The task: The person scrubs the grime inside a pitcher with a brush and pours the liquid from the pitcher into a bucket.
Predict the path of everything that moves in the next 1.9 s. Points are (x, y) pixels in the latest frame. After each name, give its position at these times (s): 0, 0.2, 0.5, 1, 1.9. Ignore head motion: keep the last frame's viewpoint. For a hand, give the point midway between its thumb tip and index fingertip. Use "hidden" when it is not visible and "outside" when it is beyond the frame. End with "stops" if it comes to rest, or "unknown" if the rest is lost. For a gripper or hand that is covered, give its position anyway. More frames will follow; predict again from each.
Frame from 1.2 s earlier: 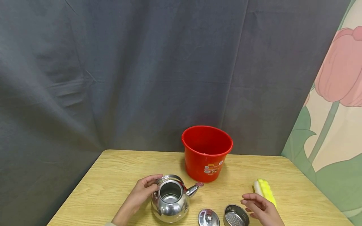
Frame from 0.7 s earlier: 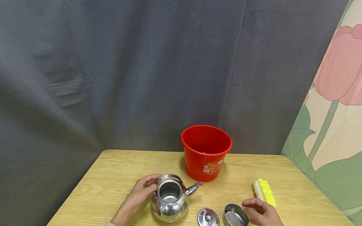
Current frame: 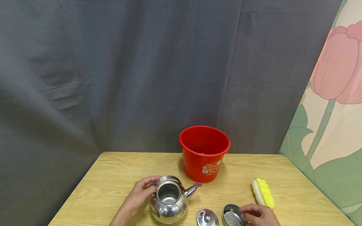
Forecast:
steel tea strainer basket: (234, 217) (234, 216) (234, 217) (233, 216) (223, 208)
right hand: (245, 214) (245, 215) (246, 215) (247, 213) (236, 202)

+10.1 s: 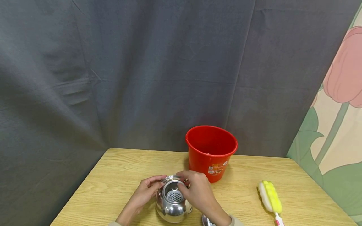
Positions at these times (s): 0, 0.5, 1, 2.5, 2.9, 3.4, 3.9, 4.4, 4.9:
right hand: (182, 180) (188, 181) (197, 185) (212, 204) (212, 210) (215, 216) (214, 219) stops

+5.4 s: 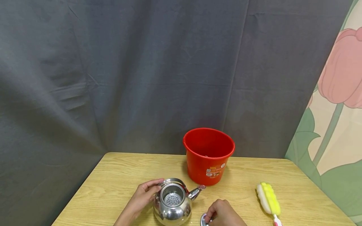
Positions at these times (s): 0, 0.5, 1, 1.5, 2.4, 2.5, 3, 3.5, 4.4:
round steel pitcher lid: (208, 221) (208, 220) (207, 218) (206, 213) (196, 202) (194, 202) (187, 200) (180, 198) (172, 195)
right hand: (212, 225) (213, 223) (212, 221) (208, 214) (199, 202) (197, 202) (190, 199) (183, 198) (174, 193)

